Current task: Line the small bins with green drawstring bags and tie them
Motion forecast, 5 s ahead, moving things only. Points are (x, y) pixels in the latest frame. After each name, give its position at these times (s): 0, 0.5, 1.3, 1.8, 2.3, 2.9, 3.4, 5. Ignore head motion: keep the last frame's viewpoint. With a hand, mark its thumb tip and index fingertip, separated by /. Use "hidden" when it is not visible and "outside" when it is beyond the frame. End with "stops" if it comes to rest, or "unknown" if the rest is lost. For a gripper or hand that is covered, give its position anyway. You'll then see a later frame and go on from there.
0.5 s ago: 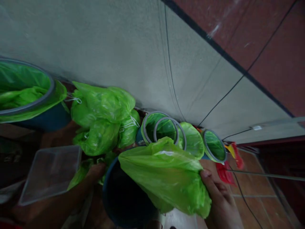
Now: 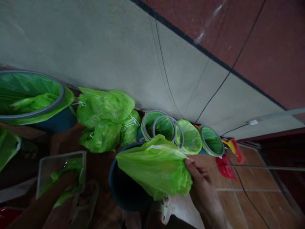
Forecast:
green drawstring bag: (156, 168) (152, 176) (161, 202) (146, 181) (148, 186) (151, 185) (152, 192) (150, 201)
crumpled bunch of green bags: (83, 173) (64, 177) stops
right hand: (187, 161)/(183, 161) (169, 183)/(170, 180) (170, 187)/(164, 173) (174, 172)/(170, 169) (168, 177)/(172, 163) (179, 166)/(174, 164) (159, 178)/(164, 156) unknown

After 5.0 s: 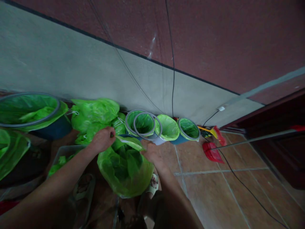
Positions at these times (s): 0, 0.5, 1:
left hand: (114, 137)/(115, 137) (114, 139)/(118, 140) (108, 132)/(109, 131)

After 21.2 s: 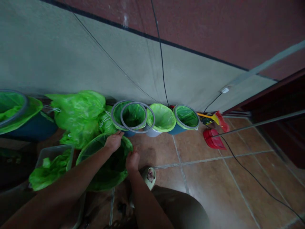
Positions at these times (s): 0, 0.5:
green drawstring bag: (104, 162) (112, 155)
small dark blue bin: (104, 163) (112, 157)
left hand: (120, 139)/(125, 135) (119, 143)/(116, 138)
right hand: (132, 154)/(132, 148) (140, 155)/(141, 152)

